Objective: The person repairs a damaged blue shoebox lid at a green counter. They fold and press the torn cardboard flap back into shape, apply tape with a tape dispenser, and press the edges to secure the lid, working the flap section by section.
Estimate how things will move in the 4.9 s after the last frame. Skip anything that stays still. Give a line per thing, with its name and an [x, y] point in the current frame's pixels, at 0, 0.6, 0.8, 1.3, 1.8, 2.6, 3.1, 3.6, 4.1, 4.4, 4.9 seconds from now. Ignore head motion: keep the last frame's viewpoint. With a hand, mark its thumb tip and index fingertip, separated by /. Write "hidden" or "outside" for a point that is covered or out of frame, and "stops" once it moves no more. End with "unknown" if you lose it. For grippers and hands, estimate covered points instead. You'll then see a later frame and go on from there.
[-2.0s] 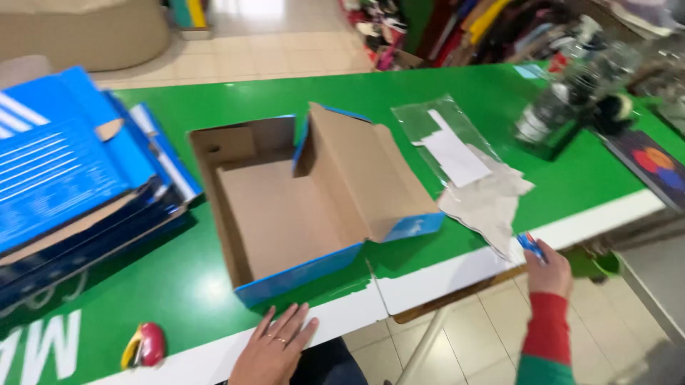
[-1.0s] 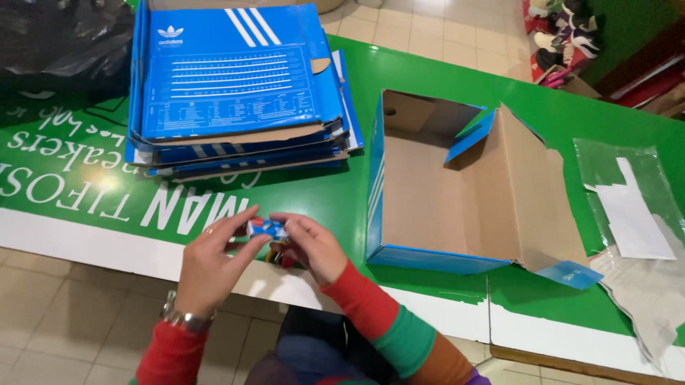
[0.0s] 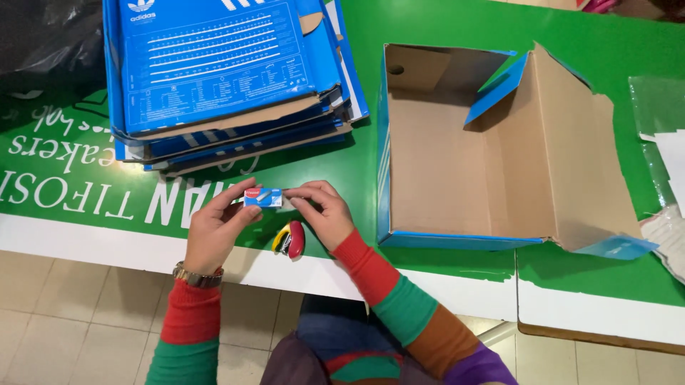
small blue box of staples: [263, 198] [284, 187] [278, 190] [267, 196] [254, 199] [244, 204] stops
red and yellow mini stapler: [290, 241] [290, 241] [290, 241] [290, 241] [305, 245] [561, 297] [537, 217] [515, 215] [512, 213] stops
open blue cardboard shoebox: [492, 155] [492, 155] [492, 155] [492, 155] [492, 155] [464, 142] [457, 143] [451, 143] [456, 143] [458, 143] [463, 142]
left hand: [253, 209]/[250, 181] [286, 198]/[283, 161] [278, 202]/[277, 168] [262, 213]/[255, 187] [251, 218]/[238, 193] [466, 222]/[471, 215] [469, 215]/[470, 211] stops
right hand: [296, 202]/[289, 193] [303, 193]/[294, 186] [304, 192]/[294, 185] [299, 203]/[293, 187] [310, 260]/[298, 230] [520, 319]/[541, 265] [523, 238]/[522, 194] [511, 237]/[505, 198] [507, 236]/[501, 190] [511, 235]/[503, 194] [513, 228]/[503, 186]

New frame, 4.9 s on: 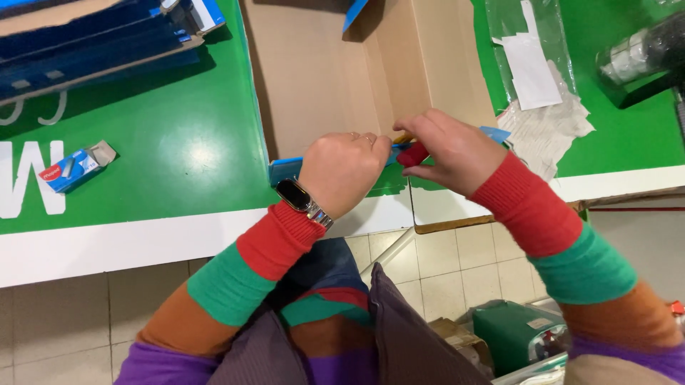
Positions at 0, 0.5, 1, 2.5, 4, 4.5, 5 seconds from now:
red and yellow mini stapler: [410, 150] [412, 157] [419, 150] [420, 155] [384, 180] [371, 180] [372, 178]
open blue cardboard shoebox: [359, 77] [358, 67] [362, 73] [371, 76] [374, 75] [371, 75] [369, 72]
left hand: [373, 157]/[373, 153] [403, 169]/[381, 152] [408, 174]/[389, 149] [444, 203]/[404, 150] [290, 190]/[307, 160] [297, 182]/[307, 166] [305, 185]/[313, 172]
right hand: [410, 170]/[400, 127] [406, 171]/[389, 127] [423, 163]/[450, 96] [408, 129]/[413, 138] [379, 166]/[370, 164] [370, 163]/[360, 169] [375, 159]/[361, 166]

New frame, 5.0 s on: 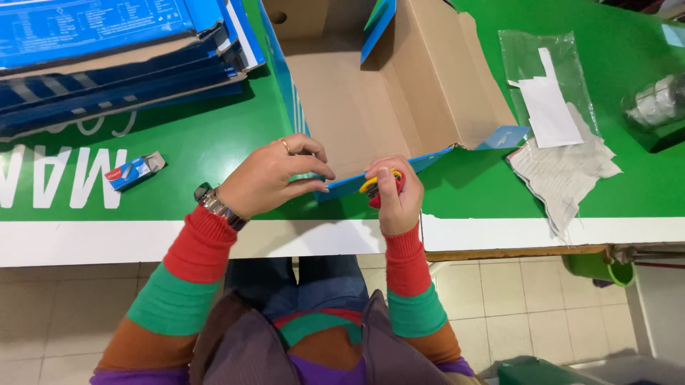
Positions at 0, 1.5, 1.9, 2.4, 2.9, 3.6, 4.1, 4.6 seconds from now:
red and yellow mini stapler: [382, 186] [348, 180] [348, 177] [347, 175] [352, 179] [365, 178] [431, 228] [475, 217]
left hand: [322, 188]/[329, 177] [324, 187]/[316, 179] [324, 188]/[317, 180] [324, 189]/[317, 179] [360, 225]/[330, 166] [347, 227]/[333, 161] [335, 193]/[329, 184] [281, 134]/[296, 106]
right hand: [384, 167]/[373, 175] [347, 164]/[345, 163] [341, 163]/[342, 165] [341, 158]/[342, 166] [340, 161]/[343, 170] [370, 163]/[361, 163] [440, 219]/[429, 213] [458, 210]/[481, 204]

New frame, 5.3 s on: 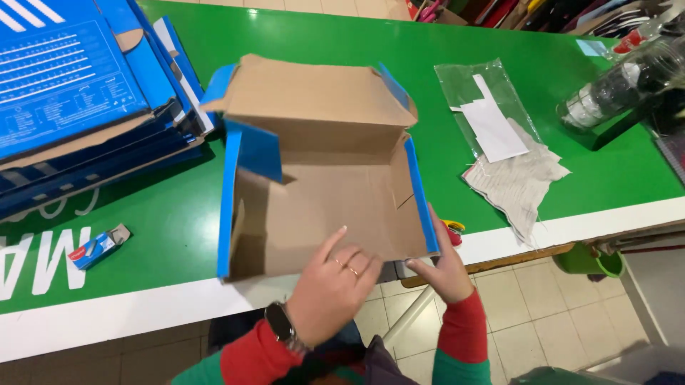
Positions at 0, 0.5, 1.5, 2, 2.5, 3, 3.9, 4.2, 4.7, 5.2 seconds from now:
open blue cardboard shoebox: [321, 182] [324, 167] [322, 164] [320, 160] [320, 159] [326, 157] [319, 148] stops
left hand: [367, 283]/[376, 260] [247, 226]/[230, 184] [320, 250]/[306, 204] [320, 249]/[306, 202] [321, 247]/[307, 201] [318, 212]/[312, 168] [393, 118]/[393, 115] [393, 122]/[396, 118] stops
right hand: [406, 263]/[428, 206] [434, 233]/[447, 207] [423, 134]/[430, 130] [424, 133]/[432, 131] [425, 133]/[432, 130] [424, 138]/[425, 127] [407, 148]/[409, 146] stops

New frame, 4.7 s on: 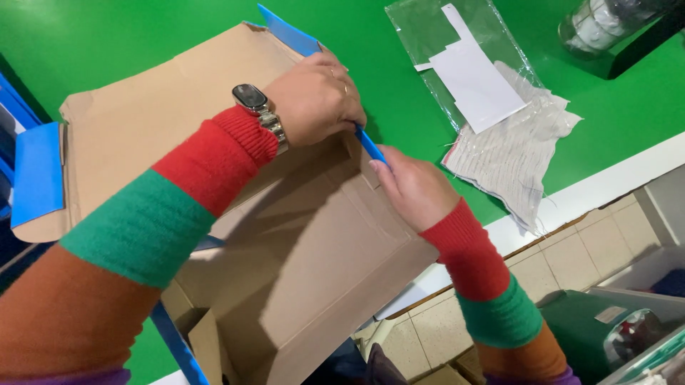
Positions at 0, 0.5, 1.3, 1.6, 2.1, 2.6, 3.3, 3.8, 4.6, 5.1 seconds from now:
open blue cardboard shoebox: [257, 209] [257, 210] [249, 209] [235, 211] [247, 224] [262, 217] [255, 221] [262, 194] [259, 193] [263, 180]
left hand: [348, 131]/[359, 124] [352, 128]/[356, 124] [332, 125]/[355, 106] [275, 240]/[299, 200] outside/[197, 382] outside [213, 322]/[190, 264] [161, 380]/[168, 353] [210, 376]/[224, 367] [210, 377]/[229, 358]
right hand: [376, 163]/[378, 154] [375, 162]/[378, 153] [376, 164]/[378, 155] [461, 145]/[434, 137] [446, 224]/[442, 207] [434, 209]/[446, 210] outside/[275, 370] [264, 357]/[255, 317] [212, 260]/[228, 252] [183, 285]/[197, 273]

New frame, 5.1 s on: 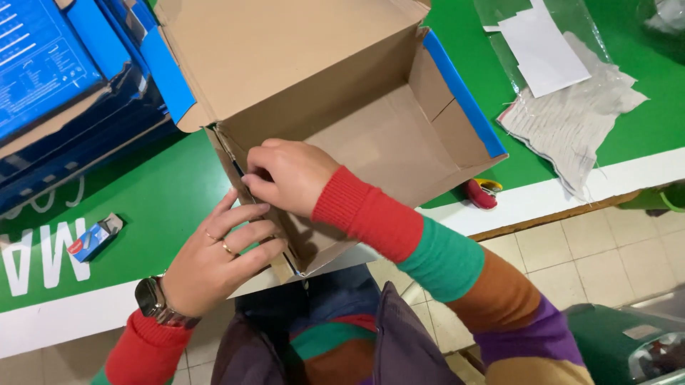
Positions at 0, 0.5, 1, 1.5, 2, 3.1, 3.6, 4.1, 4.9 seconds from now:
red and yellow mini stapler: [482, 192] [482, 192] [482, 192] [482, 192] [482, 192] [482, 192] [482, 192] [482, 192] [511, 183]
open blue cardboard shoebox: [326, 107] [327, 104] [325, 110] [332, 110] [328, 121] [300, 95] [326, 82] [336, 89] [328, 95]
left hand: [263, 258]/[282, 243] [259, 221]/[216, 150] [243, 190]/[243, 148] [246, 188]/[246, 143] [258, 192]/[253, 150] [279, 182]/[255, 153] [356, 167]/[367, 155] [386, 169]/[386, 164] [406, 163]/[402, 158]
right hand: [249, 180]/[261, 175] [270, 179]/[253, 179] [276, 177]/[255, 181] [291, 202]/[267, 171] [319, 272]/[262, 215] [340, 237]/[324, 209] [406, 185]/[414, 177] [480, 186]/[509, 146] [553, 146]/[529, 146]

